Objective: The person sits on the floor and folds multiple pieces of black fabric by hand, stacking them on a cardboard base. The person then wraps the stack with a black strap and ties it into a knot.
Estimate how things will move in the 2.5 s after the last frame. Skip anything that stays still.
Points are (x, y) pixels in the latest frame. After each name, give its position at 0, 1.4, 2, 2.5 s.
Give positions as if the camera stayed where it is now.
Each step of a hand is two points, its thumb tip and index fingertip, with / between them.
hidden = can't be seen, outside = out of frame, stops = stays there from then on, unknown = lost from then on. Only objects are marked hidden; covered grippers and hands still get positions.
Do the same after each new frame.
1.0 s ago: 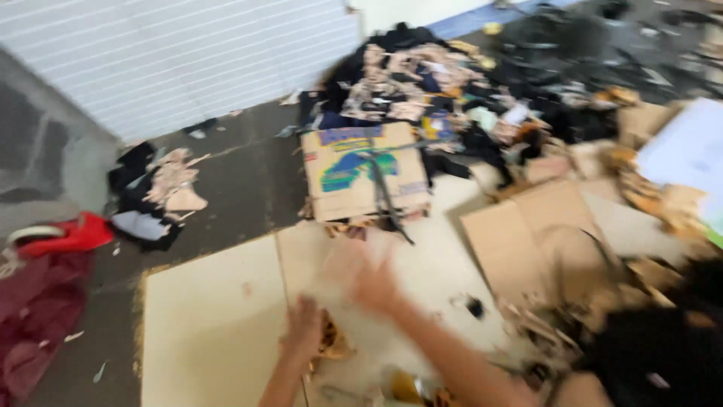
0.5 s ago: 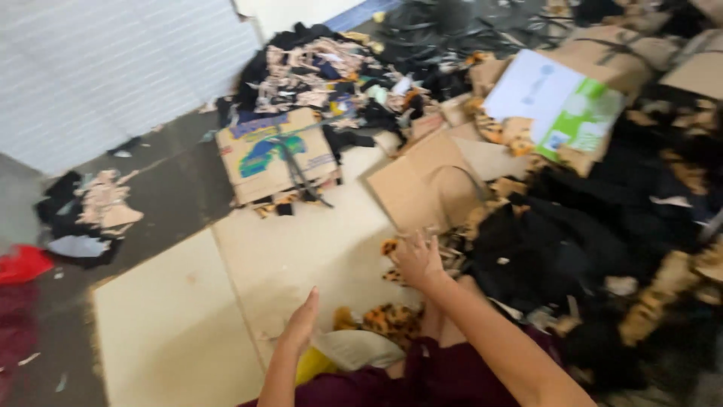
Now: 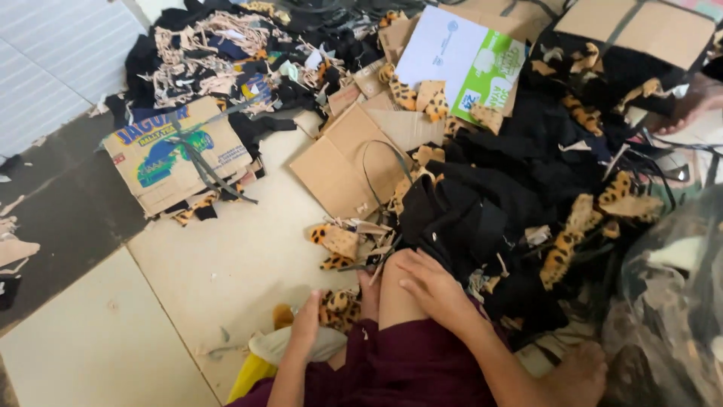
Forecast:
long leopard-print fabric strip: (568, 240) (564, 246) (583, 230) (543, 245)
left hand: (314, 293)/(325, 291) (471, 313)/(474, 290) (437, 275)/(436, 254) (504, 279)/(505, 255)
right hand: (403, 284)/(401, 264) (543, 298)/(536, 283) (557, 242)/(573, 239) (562, 245)/(557, 257)

